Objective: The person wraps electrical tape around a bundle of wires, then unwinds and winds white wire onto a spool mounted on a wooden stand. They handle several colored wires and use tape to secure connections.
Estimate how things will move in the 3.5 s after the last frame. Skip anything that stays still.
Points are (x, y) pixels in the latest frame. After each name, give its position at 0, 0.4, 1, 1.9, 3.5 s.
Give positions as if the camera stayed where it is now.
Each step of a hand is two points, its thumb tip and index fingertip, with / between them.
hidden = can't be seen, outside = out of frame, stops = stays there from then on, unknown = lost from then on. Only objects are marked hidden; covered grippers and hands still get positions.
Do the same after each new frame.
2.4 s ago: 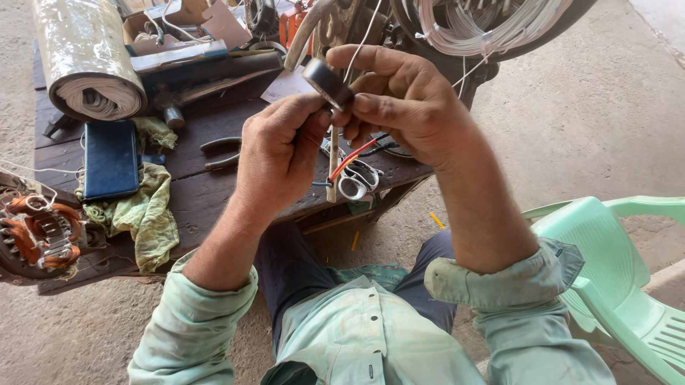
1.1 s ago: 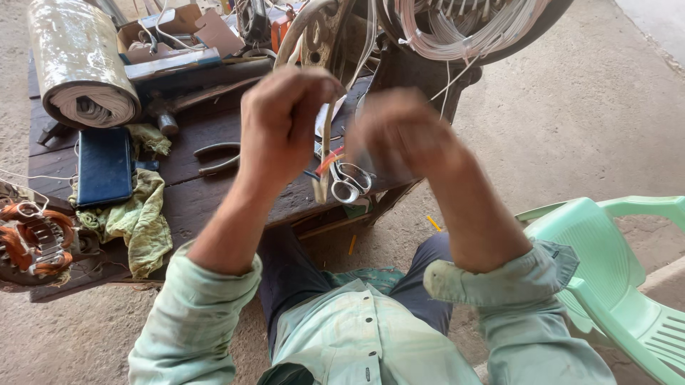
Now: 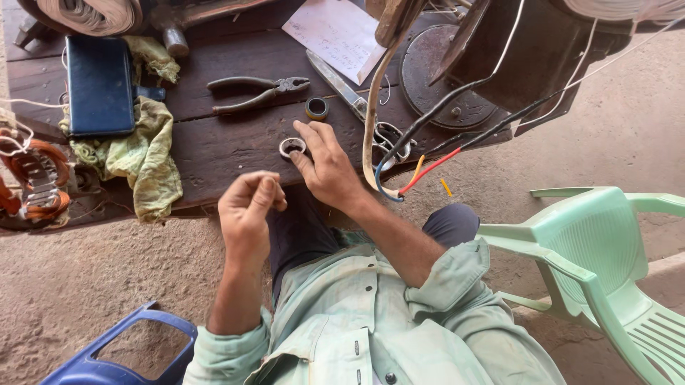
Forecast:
beige cable with colored wires: (394, 195) (394, 195) (393, 201) (444, 237) (405, 210)
left hand: (268, 182)/(276, 178) (291, 187)/(293, 175) (418, 225)/(412, 147) (485, 107)/(476, 1) (398, 225)/(399, 196)
right hand: (293, 151)/(297, 122) (346, 229)/(347, 220) (356, 228)/(366, 196) (378, 218)/(399, 220) unknown

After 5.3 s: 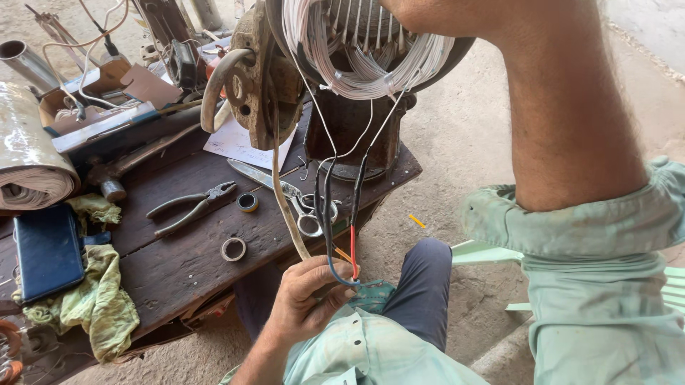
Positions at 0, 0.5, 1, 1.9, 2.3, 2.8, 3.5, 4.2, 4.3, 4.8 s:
beige cable with colored wires: (351, 278) (391, 263) (439, 243) (378, 269) (353, 271) (325, 258) (257, 185) (245, 181) (247, 182) (241, 189)
motor with white windings on swivel stand: hidden hidden (448, 3) (411, 41) (387, 64) stops
left hand: (355, 291)/(352, 271) (395, 311)/(388, 258) (418, 313)/(427, 243) (362, 292)/(367, 268) (334, 290)/(342, 267) (306, 286)/(314, 262) (239, 223)/(238, 191) (243, 205)/(249, 151) (245, 206)/(255, 153) (240, 211)/(254, 167)

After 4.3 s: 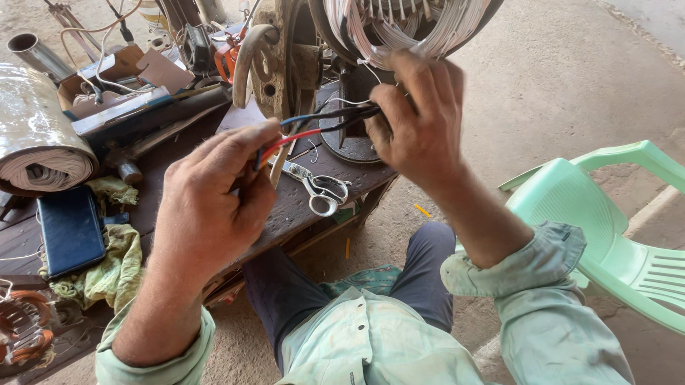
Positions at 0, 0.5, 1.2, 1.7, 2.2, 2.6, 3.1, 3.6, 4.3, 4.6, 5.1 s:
beige cable with colored wires: (265, 153) (260, 160) (272, 138) (271, 141) (288, 106) (297, 67) (291, 98) (282, 116) (283, 91) (297, 113) (284, 116)
left hand: (265, 173)/(276, 120) (261, 178)/(274, 135) (273, 154)/(294, 122) (277, 156)/(301, 128) (276, 112)/(280, 95) (265, 67)/(266, 48) (266, 101)/(269, 86) (292, 145)/(280, 112) (262, 112)/(277, 78) (282, 125)/(295, 92) (287, 126)/(283, 100)
right hand: (366, 105)/(380, 97) (302, 164)/(300, 138) (397, 111)/(412, 95) (351, 166)/(356, 110) (344, 123)/(340, 89) (348, 110)/(358, 85) (360, 115)/(367, 111) (364, 114)/(384, 104) (359, 113)/(374, 94) (359, 136)/(375, 67) (438, 119)/(450, 103)

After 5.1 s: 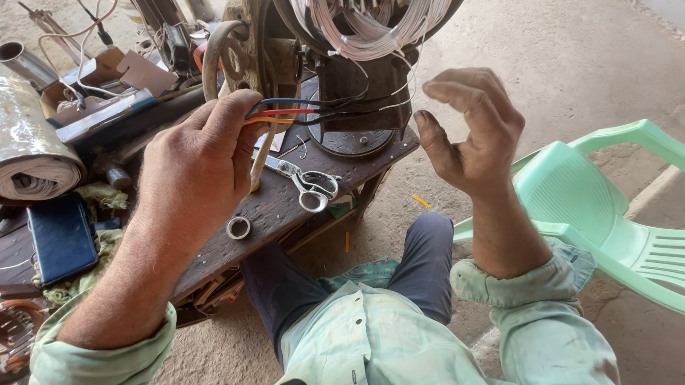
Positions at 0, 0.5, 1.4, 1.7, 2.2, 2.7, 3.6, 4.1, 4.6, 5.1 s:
beige cable with colored wires: (259, 114) (272, 120) (326, 166) (327, 148) (399, 126) (428, 135) (485, 62) (330, 102) (305, 99) (315, 82)
left hand: (263, 125)/(257, 98) (272, 133)/(265, 110) (280, 221)/(269, 208) (204, 209)/(178, 197) (262, 79)/(246, 83) (320, 197)/(304, 197) (259, 138)/(285, 151) (243, 181)/(213, 140) (291, 119)/(286, 107) (312, 94)/(302, 77)
right hand: (419, 109)/(429, 92) (357, 136)/(372, 105) (330, 174)/(325, 148) (338, 151)/(345, 135) (394, 146)/(417, 136) (434, 142)/(435, 119) (496, 68)/(490, 51) (330, 108)/(333, 86) (364, 133)/(361, 92) (395, 102)/(398, 88)

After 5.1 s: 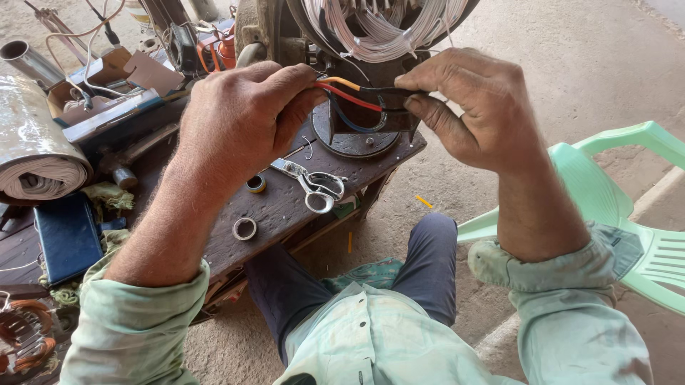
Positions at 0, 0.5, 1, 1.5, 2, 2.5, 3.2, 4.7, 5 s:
beige cable with colored wires: (325, 83) (319, 79) (305, 96) (305, 101) (313, 99) (330, 102) (330, 132) (383, 221) (390, 217)
left hand: (322, 95)/(313, 78) (308, 96)/(321, 65) (289, 104)/(300, 81) (291, 114)/(303, 88) (298, 106)/(306, 85) (323, 115)/(324, 93) (317, 142)/(322, 120) (372, 227)/(390, 240) (383, 229)/(381, 224)
right hand: (406, 104)/(409, 89) (395, 92)/(399, 84) (468, 92)/(475, 87) (411, 116)/(431, 87) (413, 106)/(426, 107) (441, 92)/(457, 83) (424, 109)/(436, 100) (409, 123)/(414, 111) (457, 128)/(463, 121)

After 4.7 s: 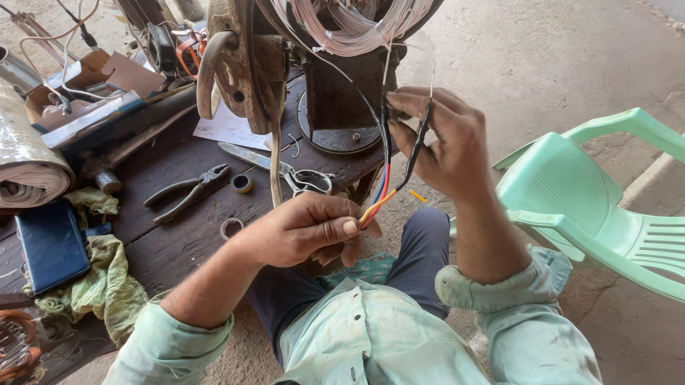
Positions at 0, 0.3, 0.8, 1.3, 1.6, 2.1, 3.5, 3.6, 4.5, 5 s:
beige cable with colored wires: (367, 216) (376, 212) (379, 225) (372, 207) (362, 208) (406, 208) (330, 58) (331, 58) (317, 68) (342, 114)
left hand: (356, 223)/(375, 236) (369, 224)/(368, 219) (358, 236)/(371, 215) (331, 194)/(339, 167) (325, 196)/(333, 172) (355, 219)/(362, 194) (285, 48)/(244, 57) (282, 58)/(246, 63) (284, 96)/(290, 77) (304, 121)/(333, 99)
right hand: (391, 117)/(394, 104) (438, 120)/(444, 114) (410, 163)/(420, 137) (447, 153)/(453, 125) (428, 153)/(455, 117) (367, 182)/(370, 129) (392, 79)/(395, 80) (393, 79)/(391, 75) (392, 91)/(389, 70) (400, 95)/(401, 59)

